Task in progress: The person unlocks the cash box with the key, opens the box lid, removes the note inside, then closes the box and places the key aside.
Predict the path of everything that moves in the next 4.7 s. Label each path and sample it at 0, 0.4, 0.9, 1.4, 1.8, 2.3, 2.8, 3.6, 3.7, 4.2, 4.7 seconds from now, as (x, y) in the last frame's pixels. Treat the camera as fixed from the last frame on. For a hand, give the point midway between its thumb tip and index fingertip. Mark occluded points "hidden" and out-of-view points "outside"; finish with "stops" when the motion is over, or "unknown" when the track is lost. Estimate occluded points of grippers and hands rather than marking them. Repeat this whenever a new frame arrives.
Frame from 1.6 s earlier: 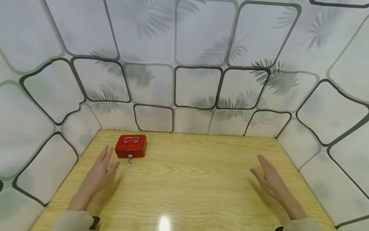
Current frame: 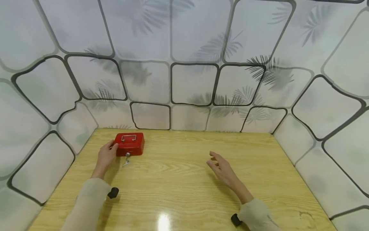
red metal cash box: (129, 144) (130, 144) (135, 146) (148, 150) (158, 153) (167, 156) (175, 157) (188, 156) (189, 156) (192, 153) (192, 152)
silver keys on a ring: (127, 160) (128, 159) (134, 161) (146, 165) (155, 169) (165, 172) (174, 174) (188, 172) (189, 172) (191, 169) (191, 169)
left hand: (115, 141) (116, 141) (123, 143) (136, 146) (146, 150) (155, 153) (163, 155) (177, 154) (178, 154) (181, 150) (180, 148)
right hand: (208, 156) (193, 155) (177, 154) (175, 154) (174, 153) (179, 153) (187, 155) (202, 154) (203, 154) (204, 151) (204, 151)

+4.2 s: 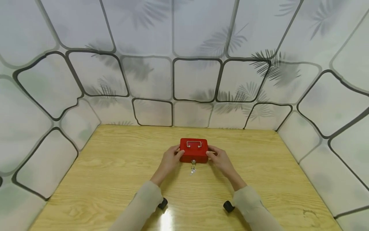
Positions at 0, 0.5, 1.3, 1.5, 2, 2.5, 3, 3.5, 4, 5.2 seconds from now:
right hand: (207, 149) (207, 149) (207, 149) (207, 151) (207, 155) (196, 165) stops

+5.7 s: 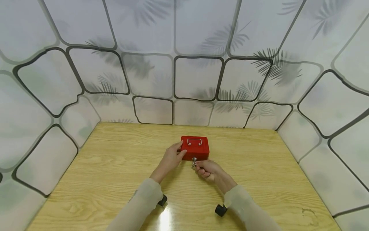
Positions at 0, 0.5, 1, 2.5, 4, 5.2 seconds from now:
left hand: (185, 145) (185, 145) (185, 145) (185, 147) (184, 139) (183, 128)
right hand: (195, 163) (199, 164) (211, 151) (206, 148) (207, 141) (207, 127)

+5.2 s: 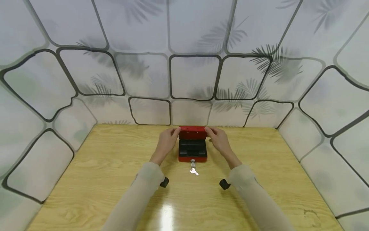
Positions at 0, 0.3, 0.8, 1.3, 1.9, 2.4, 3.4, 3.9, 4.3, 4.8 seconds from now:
black plastic coin tray: (193, 148) (193, 148) (193, 148) (193, 148) (193, 148) (193, 148) (193, 148) (194, 146) (203, 146) (218, 145)
left hand: (180, 129) (179, 128) (179, 130) (179, 131) (179, 138) (180, 143) (180, 145) stops
right hand: (205, 128) (205, 125) (206, 125) (208, 125) (206, 140) (203, 147) (203, 147) (206, 144) (214, 145) (228, 145)

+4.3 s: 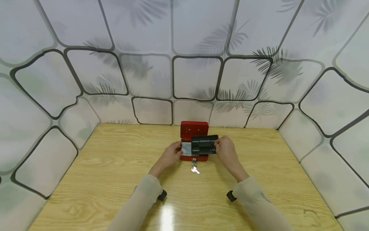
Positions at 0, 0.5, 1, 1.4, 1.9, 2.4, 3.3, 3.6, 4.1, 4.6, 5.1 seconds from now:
black plastic coin tray: (205, 145) (219, 144) (234, 144) (238, 146) (235, 144) (226, 139) stops
right hand: (215, 144) (229, 144) (244, 146) (247, 148) (244, 145) (236, 139) (233, 137) (233, 135) (217, 137) (202, 143) (197, 147)

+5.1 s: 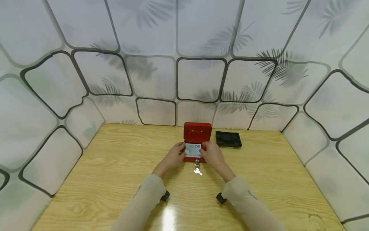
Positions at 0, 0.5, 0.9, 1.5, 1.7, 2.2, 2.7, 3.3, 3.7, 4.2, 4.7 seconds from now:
folded pale blue banknote: (193, 150) (193, 150) (192, 151) (192, 149) (192, 150) (192, 149) (194, 148) (201, 143) (217, 142) (232, 149) (231, 157)
right hand: (200, 149) (199, 153) (199, 154) (198, 148) (196, 150) (198, 149) (199, 148) (207, 144) (222, 143) (237, 150) (236, 157)

